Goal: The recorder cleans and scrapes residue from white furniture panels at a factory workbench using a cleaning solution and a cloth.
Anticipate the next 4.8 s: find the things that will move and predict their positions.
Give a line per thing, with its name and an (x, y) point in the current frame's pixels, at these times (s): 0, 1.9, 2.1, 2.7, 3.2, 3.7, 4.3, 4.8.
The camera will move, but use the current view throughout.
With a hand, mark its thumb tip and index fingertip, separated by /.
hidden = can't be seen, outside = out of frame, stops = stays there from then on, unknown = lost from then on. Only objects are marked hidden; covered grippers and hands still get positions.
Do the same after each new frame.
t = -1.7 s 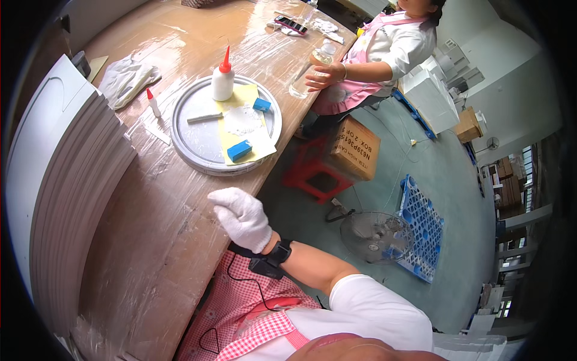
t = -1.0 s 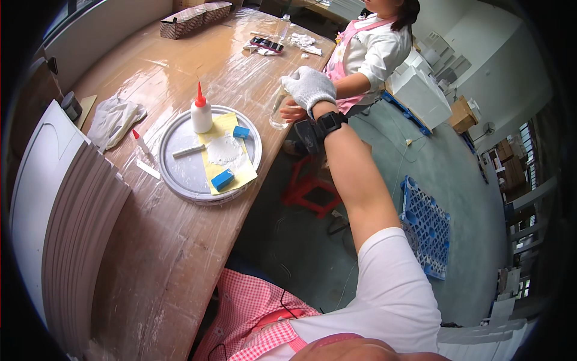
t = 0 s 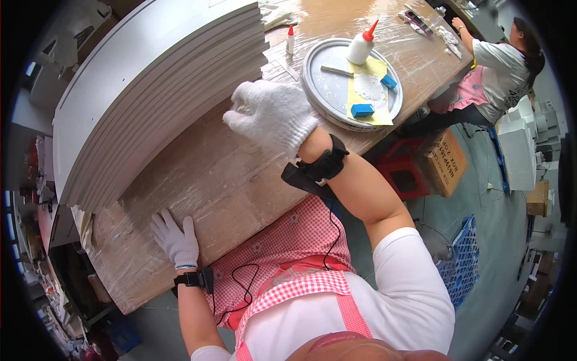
clear plastic bottle of yellowish liquid: hidden (212, 126) (216, 124) (225, 116) (230, 114) (223, 122) (222, 129) (217, 133)
white bottle cap: hidden hidden hidden (243, 74) (198, 102) hidden hidden hidden
left hand: (184, 219)/(160, 210) (226, 139)/(206, 120) (228, 139)/(210, 118) (240, 134)/(215, 114) (243, 131)/(216, 107) (240, 133)/(220, 108) stops
right hand: (231, 114)/(243, 106) (453, 75)/(467, 62) (460, 79)/(464, 77) (240, 67)/(238, 53) (210, 103)/(200, 97) (207, 110)/(204, 100) (202, 115)/(201, 110) (206, 120)/(209, 104)

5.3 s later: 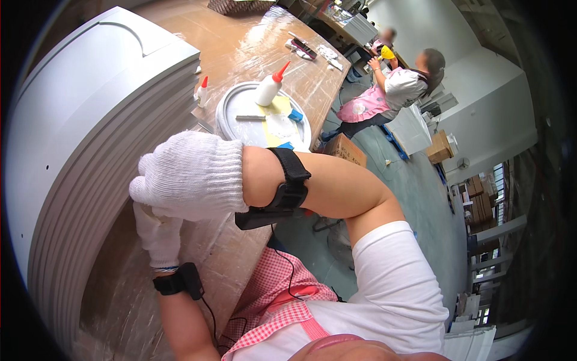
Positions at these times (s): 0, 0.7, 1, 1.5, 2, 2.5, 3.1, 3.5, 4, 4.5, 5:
left hand: (180, 204)/(149, 185) (178, 212)/(144, 191) (178, 211)/(148, 192) (164, 215)/(145, 197) (134, 237)/(141, 213) (175, 211)/(145, 188) (175, 212)/(150, 188) (166, 229)/(144, 211) (160, 232)/(136, 214) (159, 216)/(139, 197) (171, 217)/(150, 197)
right hand: (168, 205)/(161, 192) (168, 209)/(165, 190) (161, 207)/(166, 183) (164, 214)/(169, 194) (175, 214)/(160, 210) (160, 214)/(157, 205) (167, 217)/(162, 206) (162, 211)/(159, 210) (162, 228)/(154, 214) (148, 218)/(156, 198) (218, 213)/(219, 205)

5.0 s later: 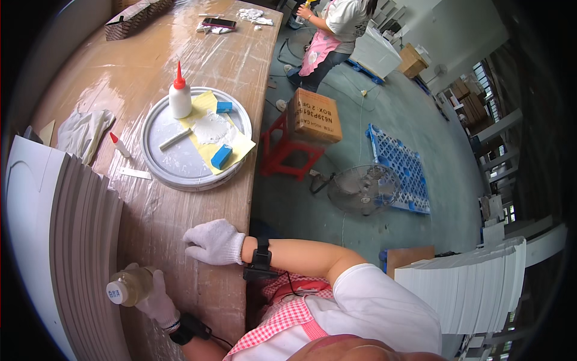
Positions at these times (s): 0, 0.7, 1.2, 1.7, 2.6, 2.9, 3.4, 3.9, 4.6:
white bottle cap: (115, 292) (112, 310) (109, 324) (119, 303) (116, 295) stops
left hand: (156, 273)/(131, 265) (162, 263)/(138, 256) (160, 262)/(128, 257) (159, 270)/(118, 272) outside outside unknown
right hand: (189, 251)/(189, 242) (137, 301)/(126, 289) (136, 293)/(107, 263) (204, 240)/(187, 217) (197, 227)/(182, 207) (193, 219)/(183, 198) (188, 233)/(181, 206) (199, 335)/(173, 324) (207, 350)/(209, 341)

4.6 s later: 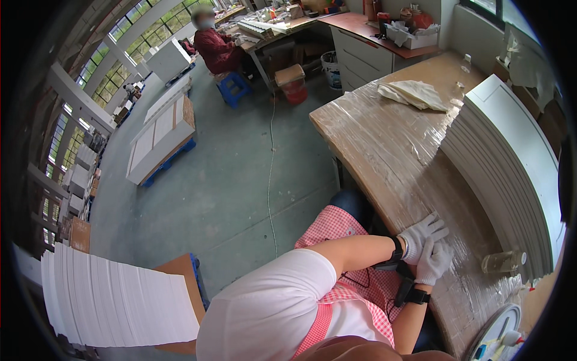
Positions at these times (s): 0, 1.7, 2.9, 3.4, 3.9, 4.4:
left hand: (427, 263)/(442, 243) (424, 247)/(438, 231) (426, 239)/(437, 223) (428, 241)/(436, 227) (428, 230)/(421, 231) (425, 230)/(419, 228)
right hand: (430, 240)/(431, 249) outside (403, 337)/(393, 335) (408, 334)/(400, 330) stops

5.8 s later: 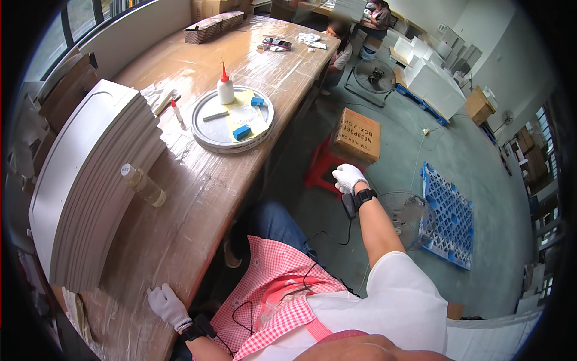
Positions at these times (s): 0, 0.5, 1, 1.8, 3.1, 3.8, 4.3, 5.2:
left hand: (164, 286)/(167, 291) (160, 288)/(164, 294) (163, 285)/(167, 294) (165, 290)/(162, 287) (160, 286)/(168, 300) (166, 292)/(169, 301) (161, 295)/(156, 288) (161, 293)/(158, 288)
right hand: (334, 172)/(336, 175) (278, 203)/(286, 214) (262, 233)/(270, 244) stops

